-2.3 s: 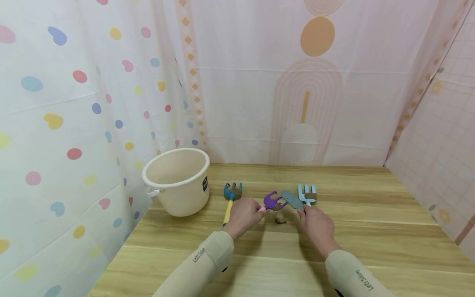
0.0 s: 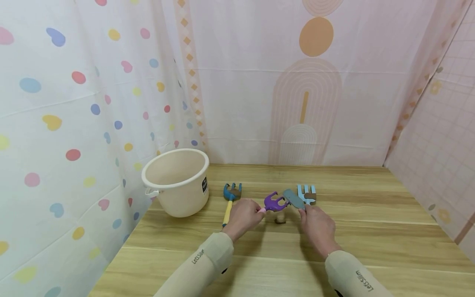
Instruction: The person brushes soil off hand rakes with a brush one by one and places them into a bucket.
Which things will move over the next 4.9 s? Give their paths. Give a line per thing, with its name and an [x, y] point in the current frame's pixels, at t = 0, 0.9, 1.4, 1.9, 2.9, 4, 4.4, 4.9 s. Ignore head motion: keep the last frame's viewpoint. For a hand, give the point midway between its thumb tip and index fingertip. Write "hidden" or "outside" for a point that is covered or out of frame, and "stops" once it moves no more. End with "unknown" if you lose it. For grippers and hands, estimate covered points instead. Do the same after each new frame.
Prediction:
gray-blue cleaning brush: [298, 203] [300, 201] [282, 208] [295, 204] [291, 203] [290, 203] [289, 201] [283, 205]
right hand: [290, 211] [292, 210] [275, 213] [286, 212] [284, 210] [283, 209] [281, 208] [277, 210]

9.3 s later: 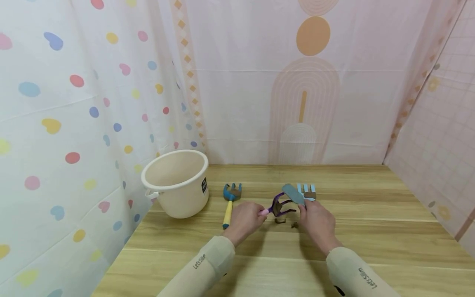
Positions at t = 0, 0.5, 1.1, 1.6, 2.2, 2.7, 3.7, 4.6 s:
gray-blue cleaning brush: [298, 199] [286, 205] [293, 202] [289, 204] stops
right hand: [289, 208] [279, 209] [285, 209] [282, 210] [284, 206] [282, 213] [285, 208] [281, 210]

